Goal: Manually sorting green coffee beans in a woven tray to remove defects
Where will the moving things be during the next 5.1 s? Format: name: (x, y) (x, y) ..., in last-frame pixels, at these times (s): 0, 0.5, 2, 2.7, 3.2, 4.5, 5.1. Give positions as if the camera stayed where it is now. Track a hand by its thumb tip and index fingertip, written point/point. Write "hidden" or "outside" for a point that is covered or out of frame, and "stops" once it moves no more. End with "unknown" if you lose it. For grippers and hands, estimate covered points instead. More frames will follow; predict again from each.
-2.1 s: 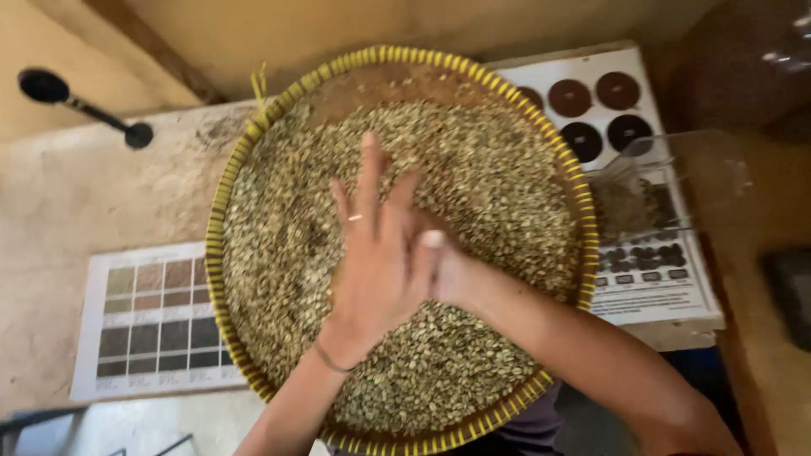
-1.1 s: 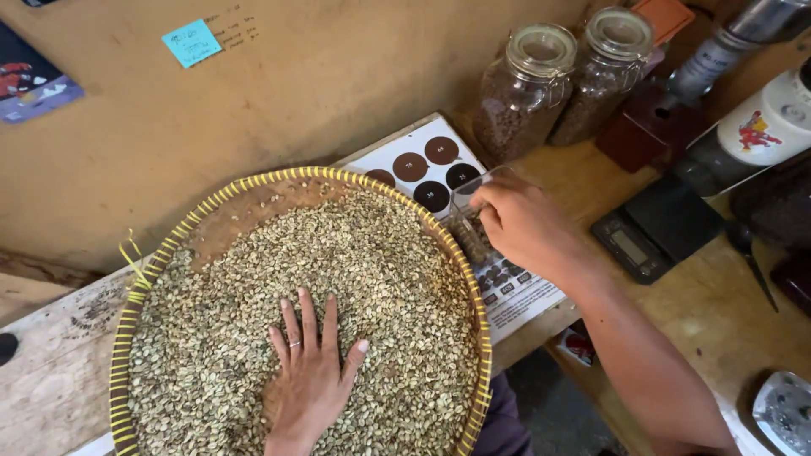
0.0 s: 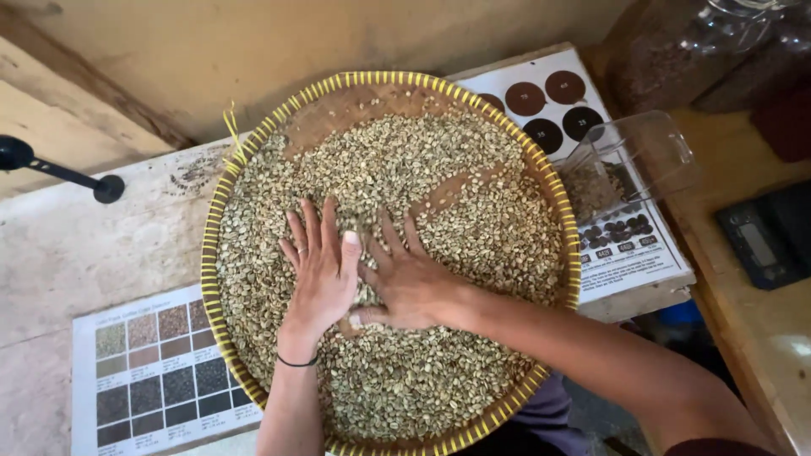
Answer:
left hand: (351, 226)/(329, 197) (382, 243)/(345, 207) (392, 266)/(416, 232) (359, 221)/(362, 214) (354, 212)/(351, 210) (376, 227)/(383, 221) (349, 200)/(364, 215)
right hand: (341, 318)/(356, 264) (393, 351)/(375, 310) (381, 197)/(379, 154) (426, 255)/(407, 238) (379, 195)/(371, 194) (398, 187)/(394, 191) (392, 200)/(384, 203)

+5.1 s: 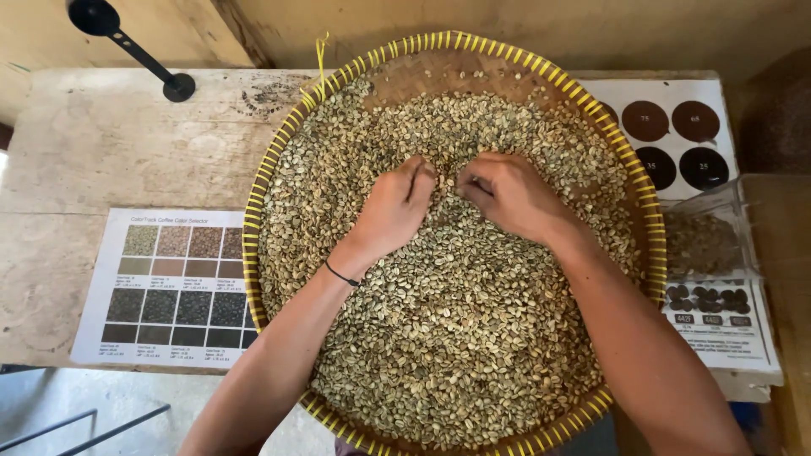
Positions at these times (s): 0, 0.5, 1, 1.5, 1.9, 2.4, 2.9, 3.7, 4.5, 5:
left hand: (427, 175)/(437, 197) (414, 167)/(434, 170) (432, 181)/(442, 176) (435, 191)/(441, 191) (439, 193)/(441, 191) (421, 176)/(426, 163) (424, 181)/(427, 169) (474, 205)/(479, 198) (496, 197)/(497, 204) (421, 147)/(438, 165)
right hand: (470, 190)/(460, 190) (465, 188)/(452, 180) (491, 152)/(479, 158) (491, 192)/(480, 188) (481, 194)/(474, 193) (540, 142)/(543, 135) (501, 162)/(489, 150) (526, 168)/(528, 163) (548, 165)/(541, 161) (496, 211)/(488, 204)

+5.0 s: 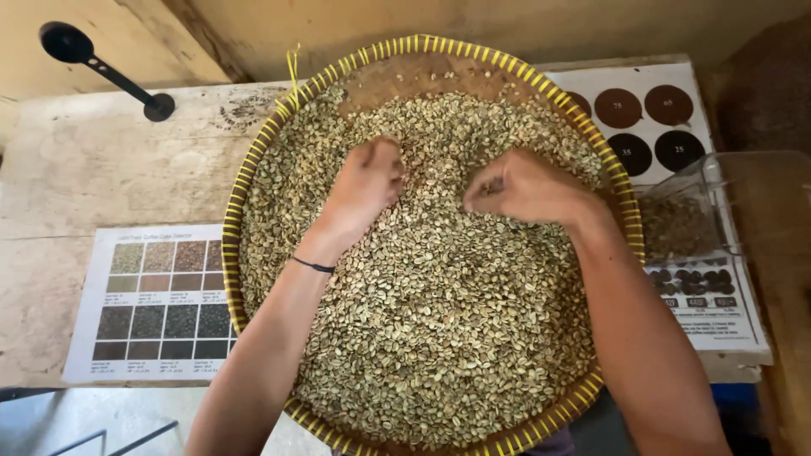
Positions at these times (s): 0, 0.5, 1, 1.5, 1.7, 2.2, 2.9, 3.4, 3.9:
left hand: (390, 147)/(410, 164) (366, 135)/(381, 155) (378, 163)/(379, 174) (365, 166)/(370, 163) (361, 156)/(354, 154) (442, 227)/(443, 226) (352, 179)/(361, 170) (357, 158)/(352, 162) (380, 180)/(392, 195)
right hand: (469, 205)/(462, 199) (462, 200)/(452, 199) (495, 180)/(484, 174) (474, 198)/(459, 191) (477, 171)/(464, 167) (470, 172)/(460, 166) (466, 197)/(468, 193) (432, 198)/(421, 189) (411, 277)/(399, 266)

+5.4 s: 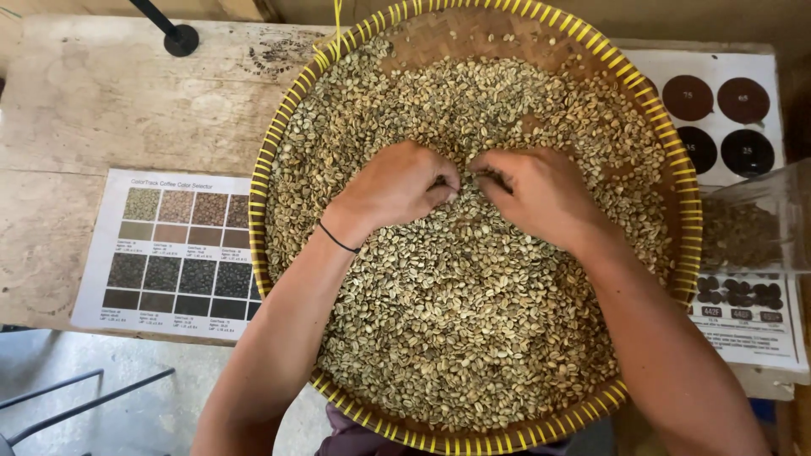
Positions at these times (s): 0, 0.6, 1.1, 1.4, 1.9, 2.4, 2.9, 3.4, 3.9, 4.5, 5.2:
left hand: (449, 197)/(457, 191) (449, 149)/(458, 164) (447, 158)/(456, 169) (458, 194)/(465, 191) (479, 225)/(490, 216) (475, 188)/(472, 191) (447, 132)/(460, 156) (460, 155)/(467, 180) (464, 194)/(473, 191) (465, 189)/(474, 190) (478, 195)/(483, 194)
right hand: (486, 184)/(475, 178) (508, 156)/(498, 158) (486, 196)/(480, 197) (498, 201)/(485, 192) (515, 181)/(502, 184) (510, 194)/(501, 185) (501, 194)/(487, 185) (490, 195)/(478, 191) (522, 186)/(513, 176) (521, 188)/(510, 175) (535, 177)/(520, 180)

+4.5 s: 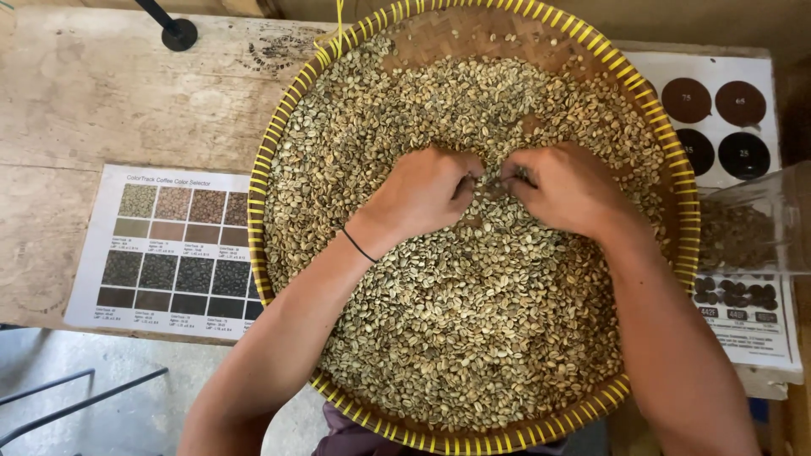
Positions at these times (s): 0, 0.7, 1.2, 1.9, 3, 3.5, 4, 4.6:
left hand: (466, 187)/(474, 189) (479, 194)/(483, 193) (463, 129)/(474, 158) (487, 168)/(498, 169) (452, 104)/(468, 121) (454, 121)/(471, 148) (427, 197)/(435, 196) (427, 206)/(434, 198)
right hand: (521, 187)/(510, 174) (536, 176)/(520, 179) (508, 171)/(504, 166) (522, 163)/(521, 161) (518, 182)/(508, 184) (494, 173)/(491, 165) (485, 179)/(474, 170) (456, 213)/(452, 202)

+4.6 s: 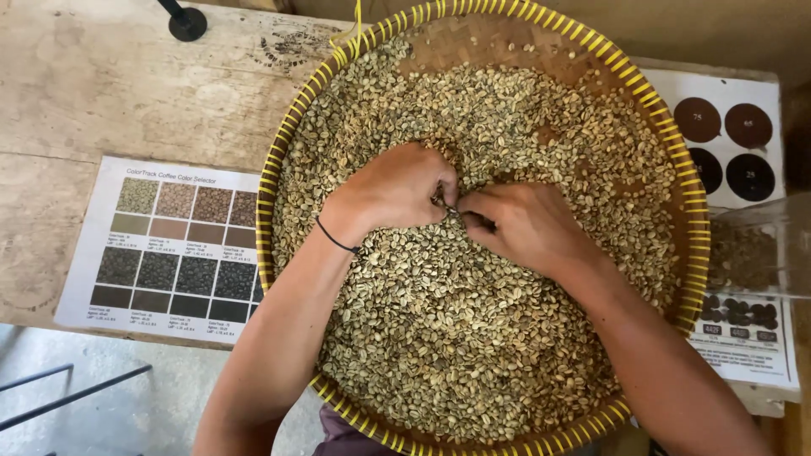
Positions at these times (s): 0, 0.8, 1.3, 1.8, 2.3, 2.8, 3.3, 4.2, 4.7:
left hand: (444, 216)/(451, 208) (446, 213)/(450, 212) (447, 212)/(450, 209) (433, 216)/(441, 216) (442, 225)/(448, 226) (450, 174)/(449, 186) (450, 144)/(458, 162) (453, 176)/(457, 180) (441, 185)/(446, 185)
right hand: (470, 223)/(466, 212) (482, 213)/(471, 213) (477, 213)/(469, 212) (461, 229)/(463, 219) (500, 201)/(485, 201) (479, 225)/(456, 235) (462, 221)/(452, 220) (450, 273)/(436, 262) (497, 199)/(488, 199)

